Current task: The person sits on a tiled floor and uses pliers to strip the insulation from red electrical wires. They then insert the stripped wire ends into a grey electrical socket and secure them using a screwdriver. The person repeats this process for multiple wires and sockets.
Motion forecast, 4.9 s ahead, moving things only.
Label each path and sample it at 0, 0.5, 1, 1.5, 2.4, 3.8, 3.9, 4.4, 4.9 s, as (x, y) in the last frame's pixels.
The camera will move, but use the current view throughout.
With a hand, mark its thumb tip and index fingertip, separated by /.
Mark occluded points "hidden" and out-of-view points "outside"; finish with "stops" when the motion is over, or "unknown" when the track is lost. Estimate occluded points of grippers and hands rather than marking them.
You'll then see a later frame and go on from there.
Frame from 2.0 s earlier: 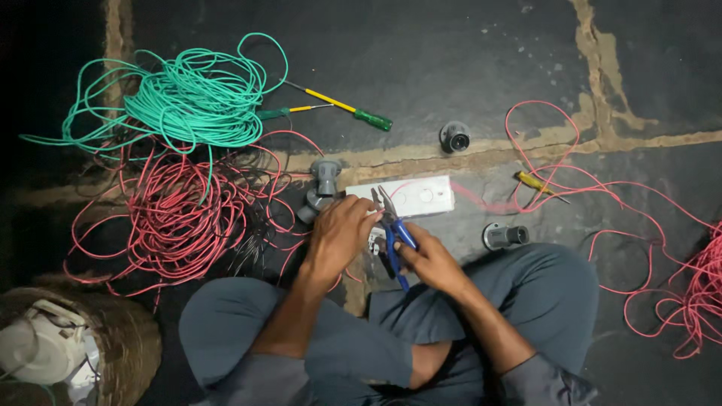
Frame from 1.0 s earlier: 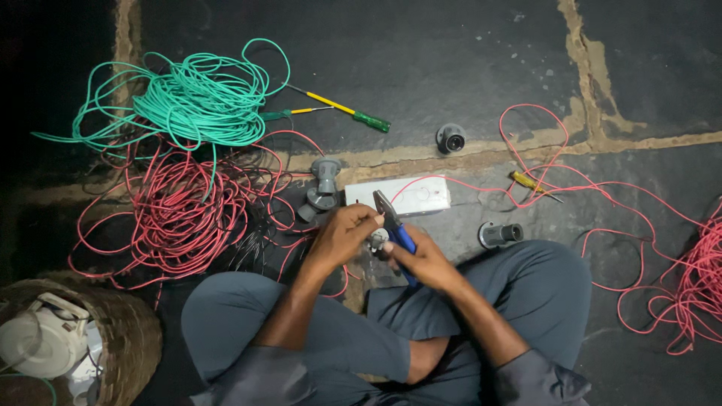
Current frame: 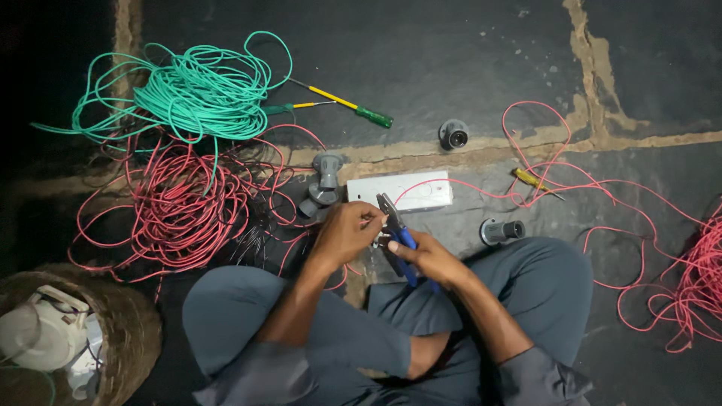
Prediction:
blue-handled pliers: (397, 230) (398, 231) (401, 228) (398, 228) (404, 229) (398, 227) (398, 227) (395, 226) (412, 250)
left hand: (381, 218)/(381, 217) (386, 216)/(379, 217) (388, 222)/(387, 220) (384, 218)/(386, 223) (392, 223)/(397, 233) (382, 213)/(380, 210) (381, 214)/(380, 211) (375, 210)/(371, 211) (342, 188)/(340, 185)
right hand: (392, 247)/(389, 246) (390, 245)/(390, 248) (383, 245)/(396, 258) (387, 241)/(388, 246) (388, 239)/(392, 249) (395, 246)/(389, 247) (394, 245)/(389, 247) (398, 235)/(391, 243) (415, 270)/(417, 259)

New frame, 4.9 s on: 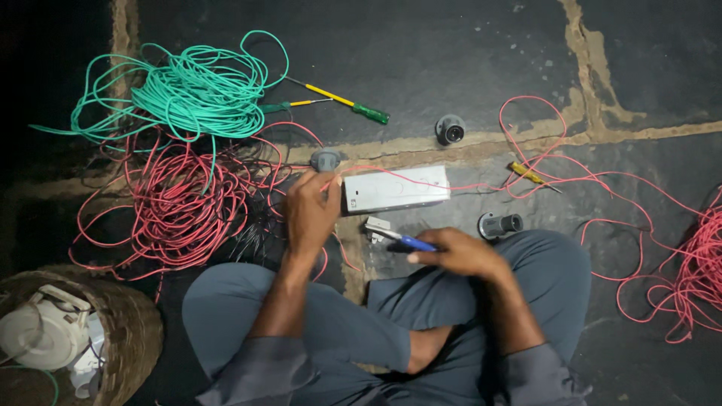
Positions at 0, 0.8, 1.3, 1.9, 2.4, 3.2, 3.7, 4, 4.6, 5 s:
blue-handled pliers: (408, 241) (490, 128) stops
long tangled red wire: (699, 271) (687, 274) (688, 269) (691, 269) (685, 275) (657, 291) (668, 292) (668, 296) (682, 292) (689, 295)
left hand: (336, 180)/(335, 177) (374, 202)/(377, 205) (382, 208)/(380, 207) (376, 205)/(381, 197) (385, 208)/(381, 201) (376, 206)/(379, 199) (377, 200)/(380, 198) (379, 205)/(382, 204) (370, 197)/(375, 191) (372, 200)/(367, 193)
right hand: (411, 260)/(413, 251) (447, 162)/(448, 149) (404, 210)/(402, 203) (398, 203)/(399, 216) (400, 210)/(401, 204) (399, 202)/(397, 210) (401, 199)/(397, 199) (400, 203)/(398, 193) (396, 204)/(394, 214) (402, 207)/(397, 213)

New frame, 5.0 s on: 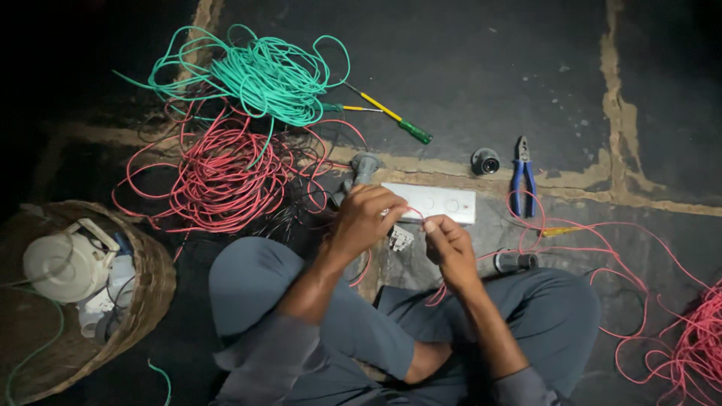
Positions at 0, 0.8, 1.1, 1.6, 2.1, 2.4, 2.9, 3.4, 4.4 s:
long tangled red wire: (699, 347) (687, 337) (689, 330) (692, 330) (685, 321) (686, 318) (704, 322) (683, 309) (701, 328)
short red wire piece: hidden hidden hidden hidden hidden hidden (361, 244) (357, 220) (348, 216)
left hand: (408, 212)/(404, 205) (411, 220)/(416, 221) (408, 216)/(412, 210) (411, 223)/(413, 216) (413, 217)/(415, 215) (415, 221)/(413, 216) (365, 180)/(361, 173) (347, 152)/(349, 146) (350, 151)/(356, 147)
right hand: (429, 226)/(423, 231) (444, 225)/(431, 207) (426, 223)/(425, 218) (433, 228)/(427, 228) (440, 217)/(442, 209) (443, 218)/(443, 212) (532, 205)/(516, 201) (540, 195)/(543, 188) (483, 177)/(493, 157)

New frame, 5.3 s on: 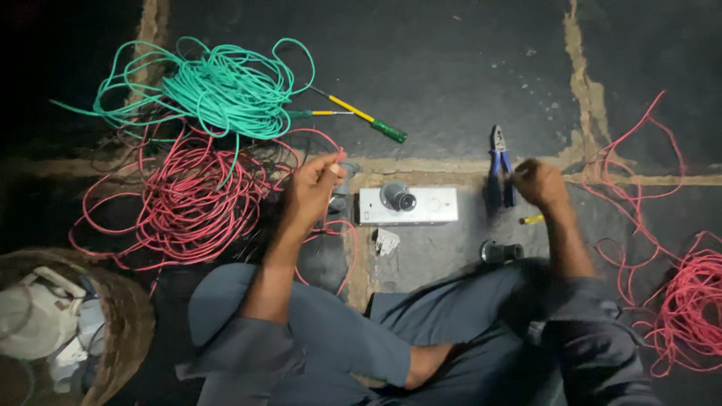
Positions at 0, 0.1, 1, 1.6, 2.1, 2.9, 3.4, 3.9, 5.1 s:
blue-handled pliers: (500, 162) (500, 162) (510, 158) (430, 220) (420, 223) (408, 222) stops
short red wire piece: (333, 226) (333, 226) (335, 223) (361, 249) (362, 251) (364, 254) (366, 255) (368, 254) (373, 259)
left hand: (336, 170)/(341, 158) (343, 171)/(348, 162) (347, 164)/(352, 156) (387, 202)/(390, 202) (394, 209)/(395, 208) (394, 210)/(393, 209) (392, 211)/(392, 210) (398, 209)/(394, 211) (400, 216)/(404, 223)
right hand: (504, 172)/(518, 166) (498, 176)/(517, 170) (492, 177)/(473, 172) (429, 247)/(414, 221) (423, 251)/(405, 226) (409, 254)/(396, 247) (405, 241)/(406, 248) (408, 237)/(403, 232) (413, 237)/(409, 242)

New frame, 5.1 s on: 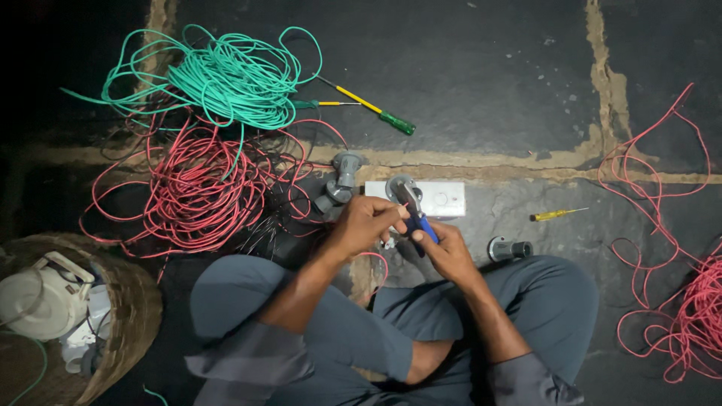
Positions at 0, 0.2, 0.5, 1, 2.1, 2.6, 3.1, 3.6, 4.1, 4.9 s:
blue-handled pliers: (415, 217) (414, 217) (414, 215) (412, 219) (416, 220) (418, 219) (431, 240) (357, 271) (335, 260) (392, 321)
short red wire piece: (373, 255) (372, 251) (345, 248) (361, 255) (363, 251) (366, 255) (377, 267) hidden hidden (384, 227)
left hand: (402, 211)/(406, 218) (401, 212)/(403, 217) (397, 212)/(398, 208) (398, 208)/(397, 212) (392, 207)/(396, 219) (400, 212)/(400, 221) (381, 214)/(369, 215) (328, 172)/(342, 199) (320, 157)/(332, 178) (322, 167)/(330, 192)
right hand: (416, 233)/(412, 238) (415, 233)/(413, 239) (412, 231)/(410, 236) (412, 231)/(405, 229) (418, 236)/(406, 239) (412, 235)/(415, 229) (401, 249)/(409, 214) (337, 270)/(343, 242) (335, 248)/(347, 223) (409, 260)/(413, 237)

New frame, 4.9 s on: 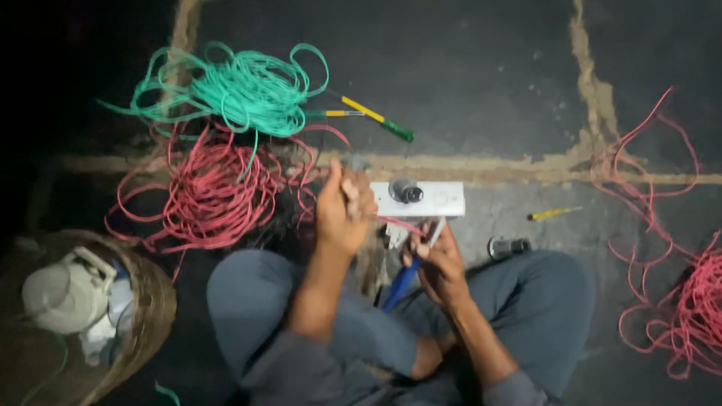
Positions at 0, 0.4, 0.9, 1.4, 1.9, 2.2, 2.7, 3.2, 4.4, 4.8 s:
blue-handled pliers: (411, 268) (445, 339) (496, 238) (536, 159) (505, 184) (533, 171) stops
short red wire piece: (395, 223) (380, 281) (359, 312) (366, 171) (381, 194) (380, 198) (392, 215) (412, 234) (414, 206) (414, 205)
grey lamp socket: (406, 192) (406, 192) (406, 192) (406, 192) (406, 192) (406, 192) (406, 192) (402, 188) (382, 199) (382, 198)
left hand: (336, 168)/(343, 190) (403, 337)/(391, 334) (391, 325)/(391, 321) (382, 236)/(396, 242) (379, 215)/(387, 211) (391, 232)/(391, 224) (418, 265)/(410, 250) (409, 199)/(408, 174) (399, 215)/(386, 191) (396, 215)/(381, 186)
right hand: (418, 254)/(422, 233) (419, 358)/(429, 338) (528, 328)/(550, 325) (514, 161)/(532, 148) (493, 179)/(502, 166) (469, 174)/(475, 165) (434, 249)/(429, 249) (432, 250)/(422, 244) (410, 229)/(406, 221) (419, 228)/(417, 217)

